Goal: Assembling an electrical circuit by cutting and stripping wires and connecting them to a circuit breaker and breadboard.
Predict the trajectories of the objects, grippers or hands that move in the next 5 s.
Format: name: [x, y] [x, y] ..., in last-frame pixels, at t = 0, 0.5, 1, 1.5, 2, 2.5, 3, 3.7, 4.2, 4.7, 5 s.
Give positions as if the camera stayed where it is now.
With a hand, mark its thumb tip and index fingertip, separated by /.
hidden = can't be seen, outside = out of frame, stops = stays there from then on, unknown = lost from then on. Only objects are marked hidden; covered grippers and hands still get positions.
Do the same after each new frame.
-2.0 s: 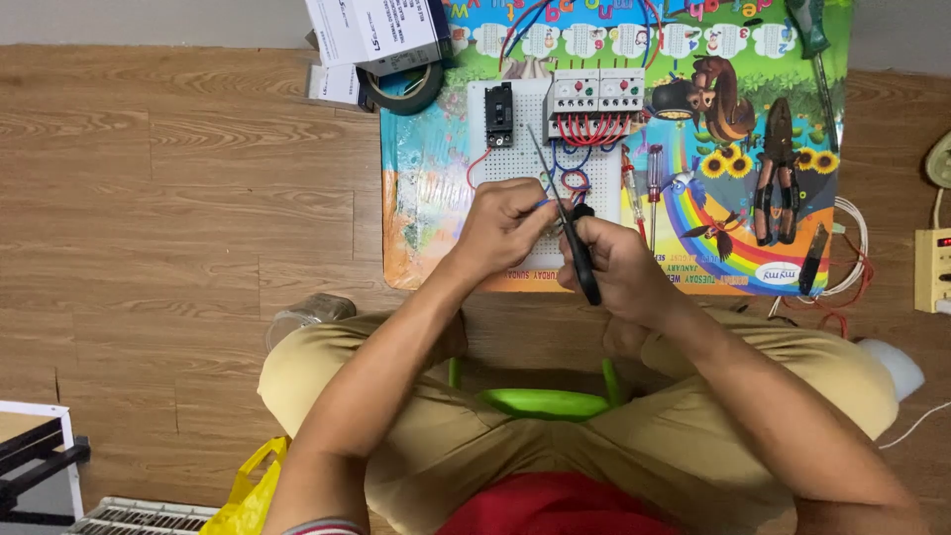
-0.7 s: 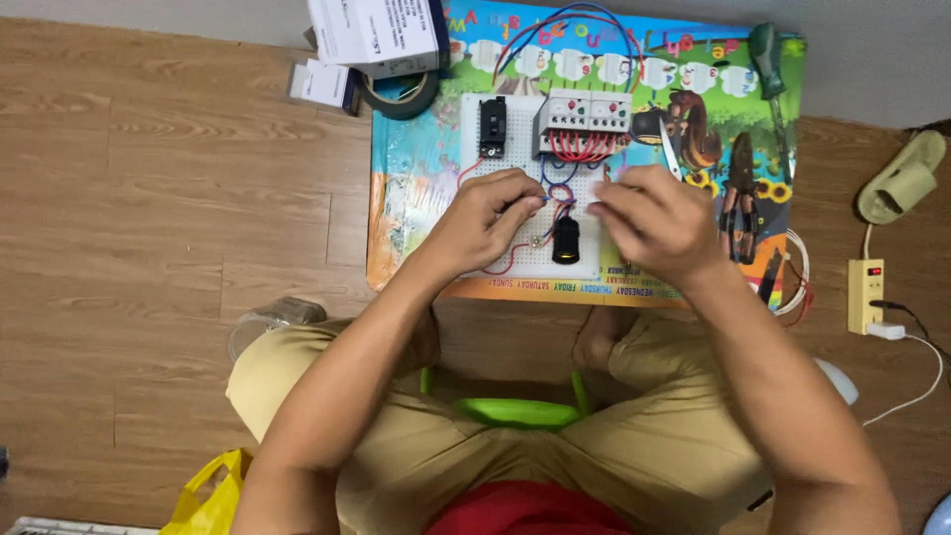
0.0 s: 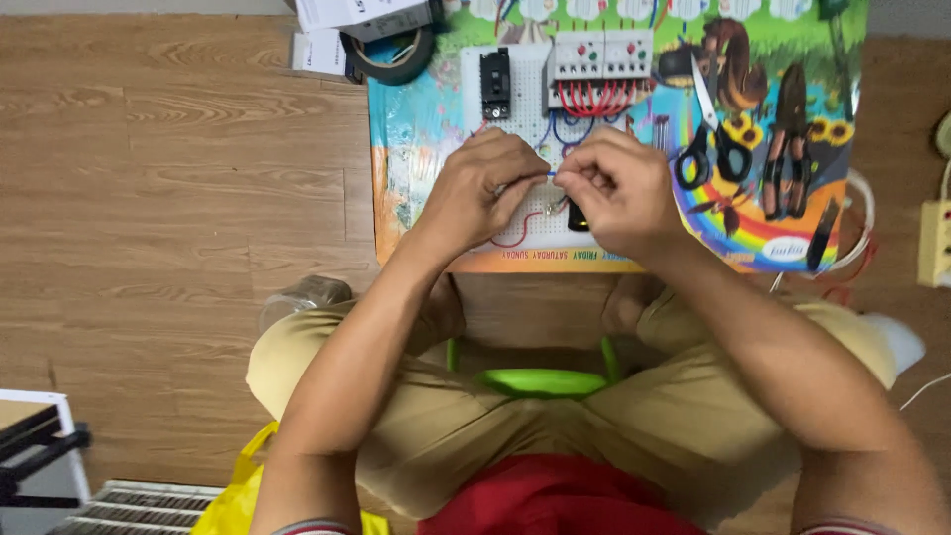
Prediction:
short blue wire: [550, 175] [557, 170] [558, 182] [555, 180] [560, 181] [558, 182] [557, 174] [561, 180] [563, 176] [562, 181] [537, 195]
left hand: [544, 171]/[551, 177] [551, 172]/[549, 173] [546, 175]/[552, 180] [545, 176]/[542, 184] [544, 170]/[540, 183] [547, 174]/[542, 183] [546, 166]/[542, 177] [551, 168]/[548, 181] [549, 166]/[548, 179] [554, 174]/[549, 184] [508, 180]/[509, 165]
right hand: [557, 173]/[561, 176] [570, 181]/[577, 169] [564, 183]/[571, 185] [563, 178]/[568, 174] [572, 183]/[575, 186] [567, 176]/[573, 188] [581, 178]/[585, 166] [569, 174]/[574, 186] [571, 172]/[574, 176] [561, 201]/[567, 161] [568, 200]/[565, 203]

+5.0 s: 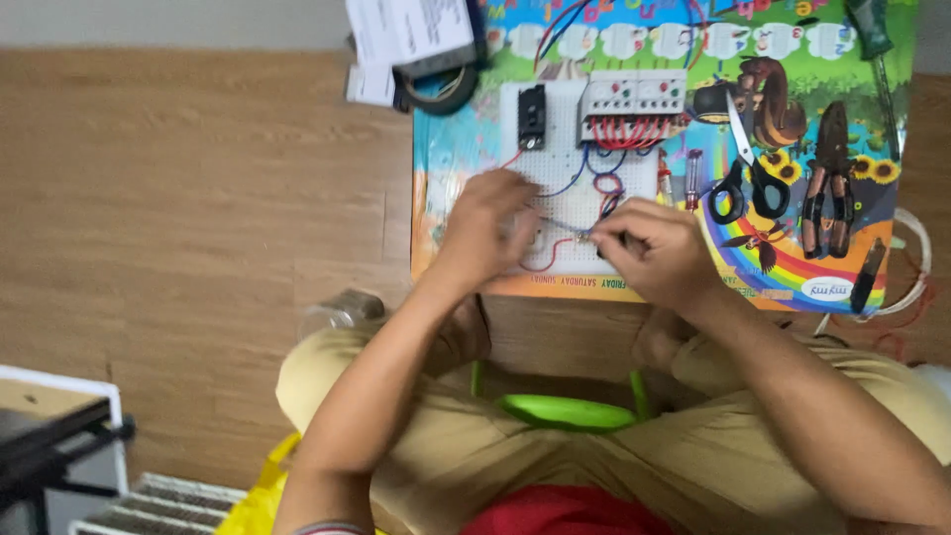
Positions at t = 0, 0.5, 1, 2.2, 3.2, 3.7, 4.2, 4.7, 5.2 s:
short blue wire: [565, 226] [563, 217] [552, 228] [556, 212] [554, 210] stops
screwdriver with clear purple handle: [692, 181] [692, 181] [692, 181] [798, 102] [537, 104] [546, 105] [542, 117] [535, 120] [536, 110]
left hand: [537, 210]/[539, 196] [529, 195]/[524, 218] [537, 172]/[538, 164] [547, 172]/[543, 170] [542, 170]/[544, 174] [542, 166]/[541, 172] [542, 163]/[539, 163] stops
right hand: [595, 232]/[592, 235] [612, 226]/[610, 225] [583, 270]/[581, 258] [775, 108]/[794, 75] [548, 107]/[537, 76] [559, 108]/[543, 77] [550, 109]/[528, 86] [537, 118]/[530, 97] [529, 104]/[529, 55]

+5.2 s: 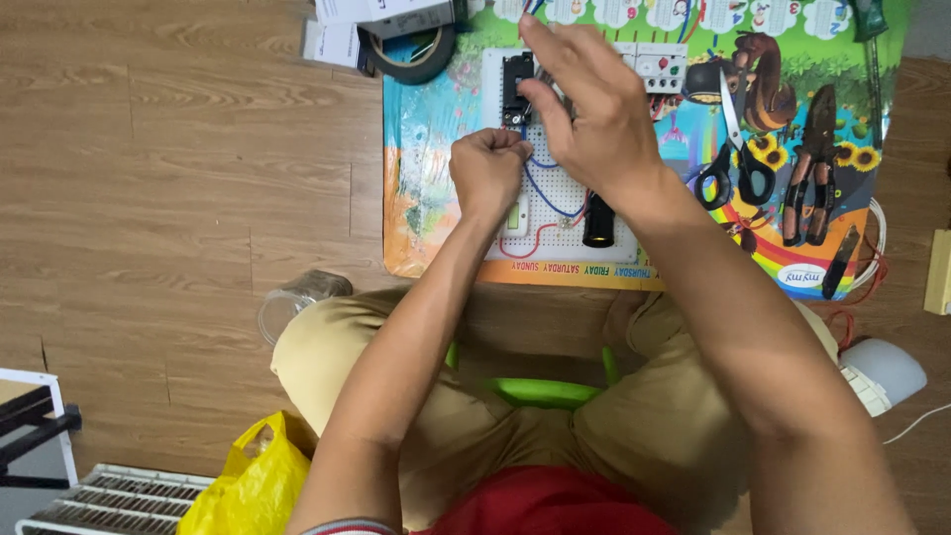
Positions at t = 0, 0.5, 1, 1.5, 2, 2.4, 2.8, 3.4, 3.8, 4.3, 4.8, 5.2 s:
screwdriver with clear purple handle: [533, 86] [546, 77] [559, 69] [582, 60] hidden hidden hidden hidden hidden [862, 58] [754, 183] [782, 186]
left hand: [529, 142]/[525, 142] [527, 144]/[526, 146] [530, 141]/[523, 141] [531, 142]/[523, 140] [526, 146]/[522, 149] [528, 142]/[524, 140] [525, 143]/[523, 140] [526, 143]/[525, 144] [513, 146]/[511, 164] [534, 145]/[528, 145] [530, 149]/[527, 141] [529, 156]/[523, 151]
right hand: [524, 78]/[529, 20] [517, 80]/[531, 9] [525, 74]/[542, 6] [539, 71]/[552, 10] [535, 77]/[538, 28] [535, 97]/[526, 25] [526, 97]/[539, 17] [533, 105]/[508, 64] [533, 91]/[524, 62] [707, 30]/outside [681, 166]/[677, 160] [694, 163]/[695, 158]

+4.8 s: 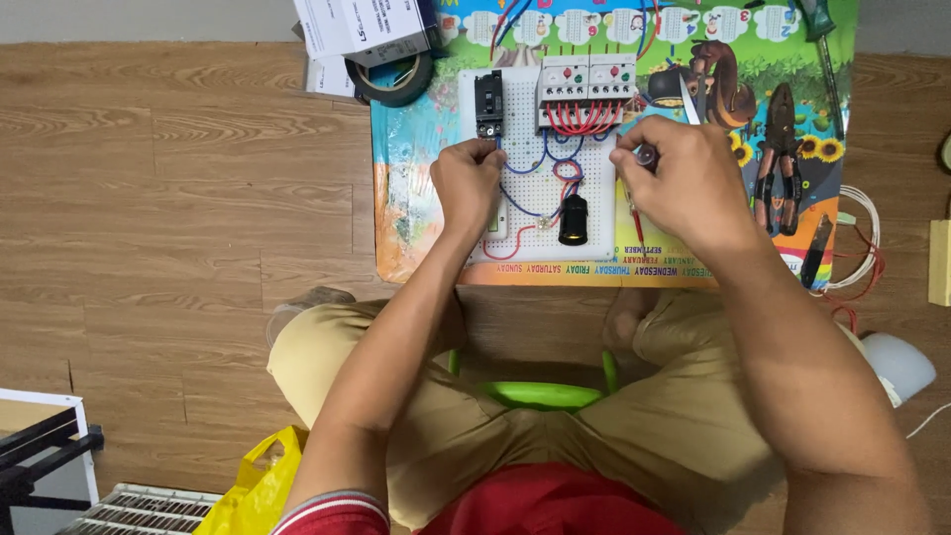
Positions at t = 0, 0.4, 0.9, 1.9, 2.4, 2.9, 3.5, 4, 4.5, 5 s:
short blue wire: [511, 198] [515, 195] [502, 151] [492, 159] stops
screwdriver with clear purple handle: [646, 155] [664, 160] [666, 168] [679, 147] [689, 108] [686, 155] stops
red tester screwdriver: [632, 204] [632, 204] [632, 204] [632, 204] [632, 204] [612, 176] [497, 199] [488, 208] [501, 208] [470, 219]
left hand: [500, 155]/[498, 149] [500, 161]/[496, 157] [524, 186]/[539, 189] [511, 211]/[519, 214] [505, 211]/[512, 216] [510, 210]/[521, 212] [515, 210]/[522, 210] stops
right hand: [628, 159]/[624, 154] [640, 156]/[641, 151] [640, 160]/[643, 155] [658, 154]/[671, 119] [655, 138]/[682, 121] [624, 184]/[637, 159] [576, 187]/[589, 157] [557, 198]/[575, 174] [553, 202]/[570, 183] [545, 211]/[553, 197]

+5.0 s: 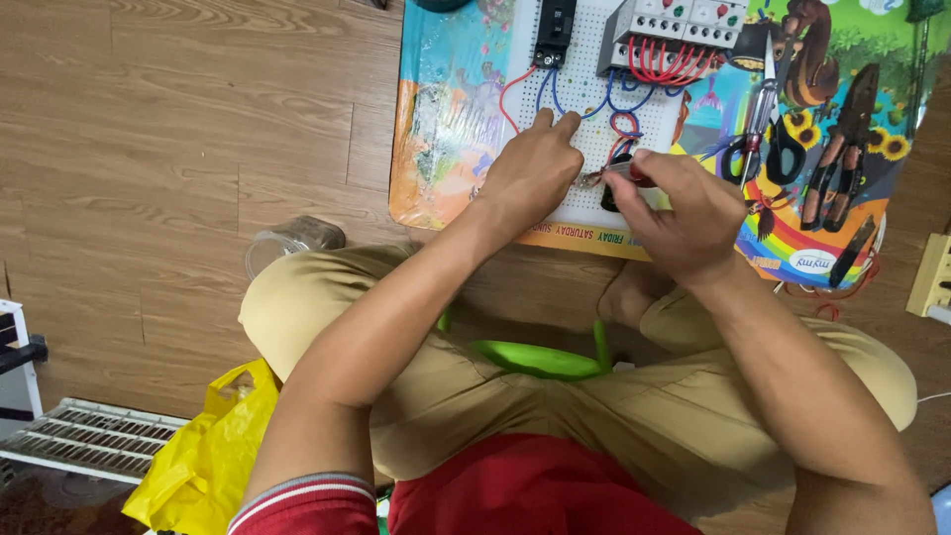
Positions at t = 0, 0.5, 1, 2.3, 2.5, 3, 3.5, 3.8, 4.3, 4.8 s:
red tester screwdriver: [618, 172] [611, 170] [611, 170] [609, 178] [622, 180] [621, 201] [624, 204] [616, 203] [605, 200] [608, 195]
left hand: [564, 162]/[562, 167] [561, 161]/[560, 168] [565, 162]/[565, 167] [561, 166]/[563, 164] [558, 164]/[563, 164] [555, 165]/[560, 169] [550, 165]/[554, 175] [556, 163]/[554, 174] [544, 158]/[550, 170] [560, 163]/[562, 165]
right hand: [616, 171]/[637, 156] [614, 174]/[621, 160] [618, 171]/[625, 156] [617, 172]/[611, 156] [623, 175]/[612, 153] [631, 182]/[626, 155] [625, 180]/[634, 153] [614, 183]/[625, 165] [608, 178]/[619, 158] [618, 179]/[610, 163]

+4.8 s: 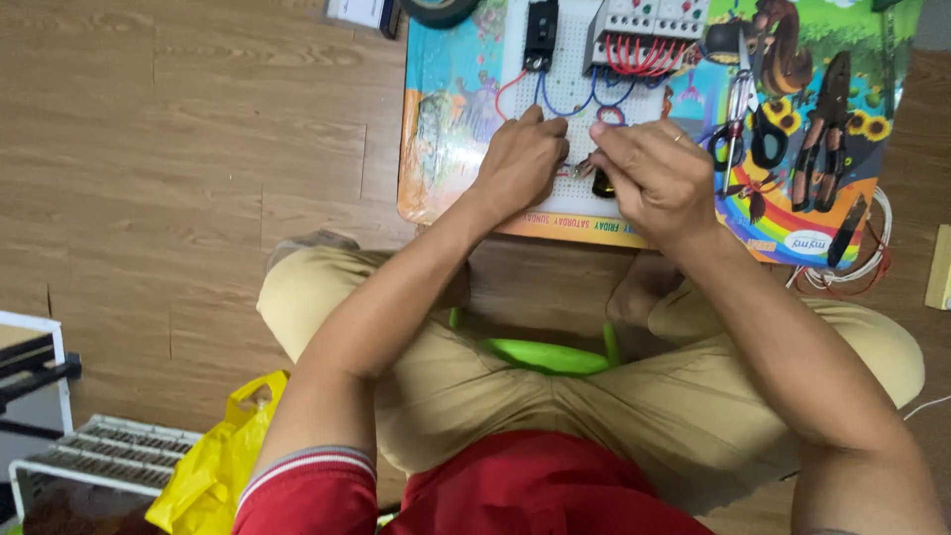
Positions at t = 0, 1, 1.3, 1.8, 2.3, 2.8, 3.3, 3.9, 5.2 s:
short blue wire: [536, 94] [536, 95] [536, 95] [535, 97] [534, 98] [534, 97] [534, 97] [535, 97] [544, 145]
red tester screwdriver: [588, 163] [597, 165] [597, 165] [597, 164] [594, 165] [594, 161] [595, 165] [588, 162] [689, 139]
left hand: [554, 158]/[555, 159] [557, 161]/[552, 165] [557, 160]/[552, 166] [556, 160]/[552, 167] [556, 159]/[550, 167] [555, 161]/[552, 167] [555, 160]/[553, 168] [556, 158]/[553, 168] [536, 125]/[538, 120]
right hand: [597, 151]/[588, 135] [606, 153]/[604, 123] [606, 151]/[597, 129] [605, 156]/[590, 136] [602, 151]/[590, 133] [602, 156]/[586, 152] [600, 150]/[590, 152] [599, 154]/[584, 146] [695, 109]/[712, 93]

